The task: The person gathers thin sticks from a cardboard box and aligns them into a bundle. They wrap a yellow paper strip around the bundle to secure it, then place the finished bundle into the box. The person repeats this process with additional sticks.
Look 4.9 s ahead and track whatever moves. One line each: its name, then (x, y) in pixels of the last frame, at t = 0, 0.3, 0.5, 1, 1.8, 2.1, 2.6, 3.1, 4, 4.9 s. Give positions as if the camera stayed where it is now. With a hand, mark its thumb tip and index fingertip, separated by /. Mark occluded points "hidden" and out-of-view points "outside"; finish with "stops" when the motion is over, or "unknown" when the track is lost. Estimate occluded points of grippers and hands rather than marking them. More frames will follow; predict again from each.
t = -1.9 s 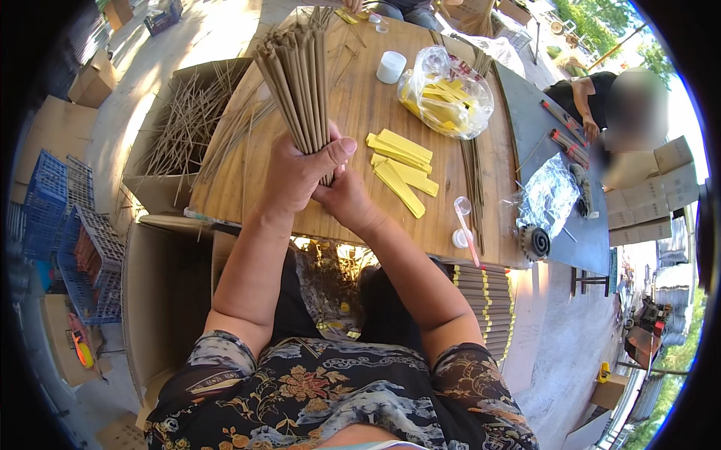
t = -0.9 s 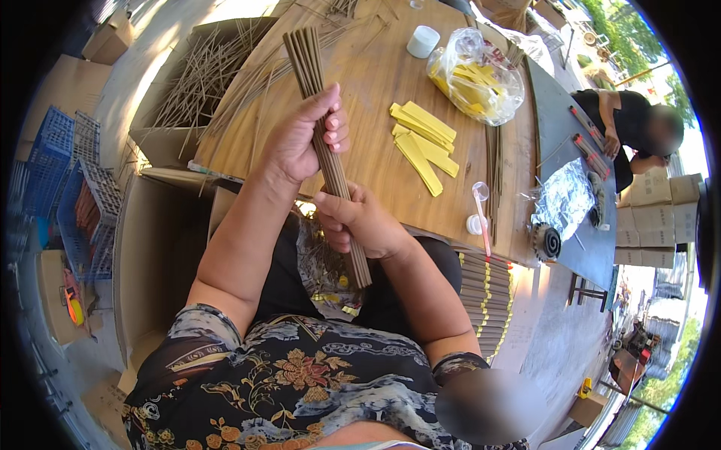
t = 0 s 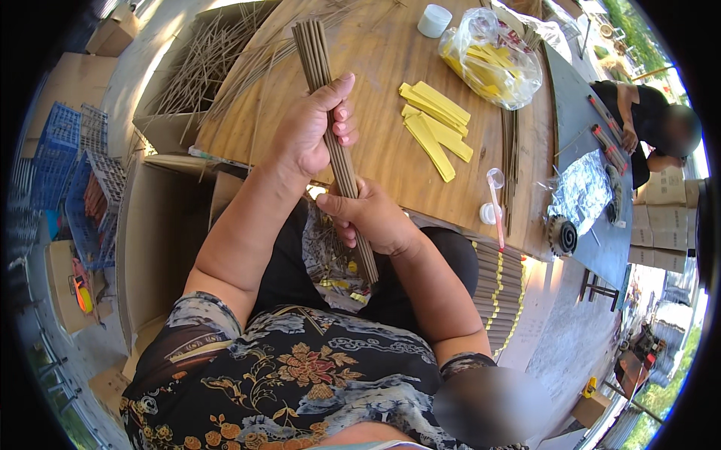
bundle of thin brown sticks: (337, 146) (334, 142) (333, 148) (333, 149) (331, 145) (330, 144) (330, 147) (330, 151) (271, 211) (256, 281)
left hand: (346, 75)/(338, 99) (352, 80)/(342, 101) (345, 76)/(338, 100) (347, 79)/(341, 101) (346, 83)/(336, 101) (346, 83)/(335, 103) (338, 76)/(332, 97) (336, 76)/(326, 95) (214, 94)/(214, 128) (180, 159)/(192, 198)
right hand: (322, 197)/(332, 208) (318, 196)/(335, 202) (318, 200)/(332, 209) (316, 194)/(333, 203) (314, 194)/(331, 202) (316, 193)/(333, 201) (317, 193)/(332, 203) (319, 201)/(329, 212) (307, 260)/(331, 251) (291, 336)/(306, 333)

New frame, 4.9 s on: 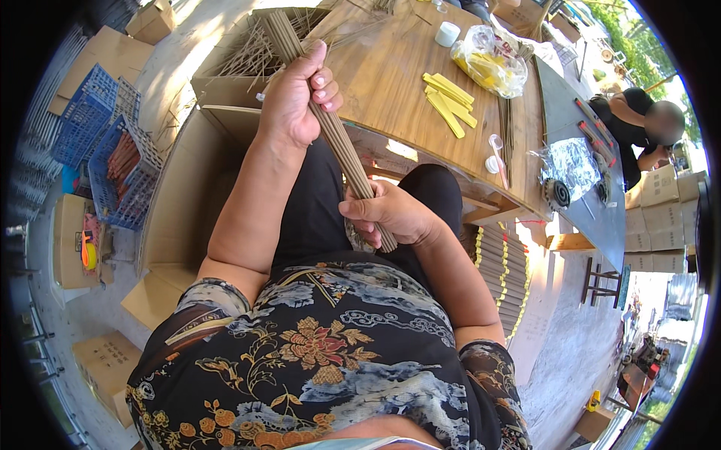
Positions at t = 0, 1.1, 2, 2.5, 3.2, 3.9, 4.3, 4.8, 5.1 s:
bundle of thin brown sticks: (335, 135) (341, 127) (337, 148) (338, 156) (347, 144) (356, 146) (348, 132) (343, 137) (343, 144)
left hand: (318, 43)/(311, 69) (333, 46)/(328, 68) (305, 44)/(305, 65) (291, 41)/(293, 62) (345, 72)/(338, 95) (367, 77)/(355, 103) (349, 66)/(345, 90) (347, 69)/(340, 93) (334, 61)/(328, 85)
right hand: (343, 207)/(354, 212) (349, 181)/(371, 184) (347, 212)/(358, 219) (346, 217)/(361, 224) (346, 206)/(361, 214) (341, 190)/(350, 198) (342, 180)/(360, 187) (347, 176)/(360, 182) (336, 196)/(349, 202)

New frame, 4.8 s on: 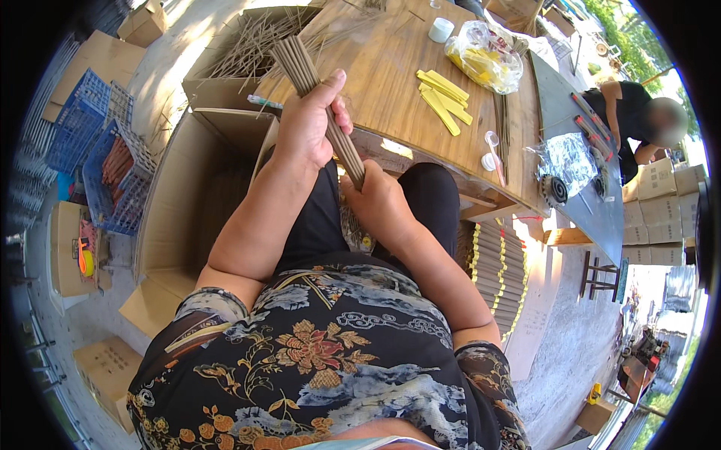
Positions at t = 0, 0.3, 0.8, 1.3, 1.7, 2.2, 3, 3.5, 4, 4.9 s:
bundle of thin brown sticks: (337, 137) (336, 145) (333, 147) (330, 146) (323, 141) (299, 145) (302, 149) (298, 142) (285, 134) (250, 129)
left hand: (340, 67)/(333, 92) (326, 60)/(320, 85) (322, 67)/(316, 95) (317, 74)/(320, 101) (315, 82)/(321, 106) (264, 86)/(277, 116) (278, 92)/(281, 126) (275, 90)/(284, 117) (256, 85)/(266, 106) (196, 91)/(202, 105)
right hand: (342, 177)/(355, 183) (331, 199)/(345, 204) (329, 202)/(345, 205) (328, 202)/(348, 203) (334, 189)/(355, 187) (329, 206)/(343, 171) (344, 188)/(346, 182) (344, 179)/(355, 177) (334, 170)/(338, 162) (373, 185)/(366, 170)

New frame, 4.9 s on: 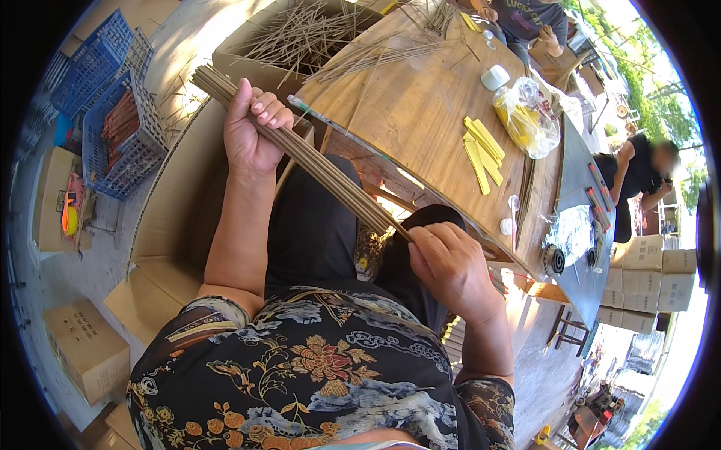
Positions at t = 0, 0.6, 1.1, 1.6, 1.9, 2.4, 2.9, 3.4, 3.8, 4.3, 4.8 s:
bundle of thin brown sticks: (295, 146) (304, 139) (338, 133) (378, 177) (386, 188) (354, 163) (312, 127) (325, 137) (329, 143) (333, 148) (330, 150)
few thin brown sticks: hidden (433, 135) (423, 117) stops
single thin brown stick: hidden hidden hidden hidden hidden hidden hidden hidden (438, 116) (339, 106) (328, 119)
left hand: (240, 81)/(246, 103) (271, 74)/(278, 99) (336, 79)/(336, 113) (380, 95)/(383, 126) (386, 95)/(387, 132) (352, 89)/(358, 125) (284, 61)/(294, 88) (310, 79)/(317, 105) (312, 80)/(321, 107) (306, 81)/(326, 114) (302, 85)/(321, 113)
right hand: (418, 249)/(418, 236) (434, 143)/(435, 149) (363, 183)/(378, 159) (363, 227)/(373, 233) (373, 240)/(386, 248) (356, 232)/(370, 236) (425, 166)/(427, 169) (428, 148)/(432, 154) (442, 153)/(442, 155) (401, 214)/(405, 194) (387, 231)/(388, 207)

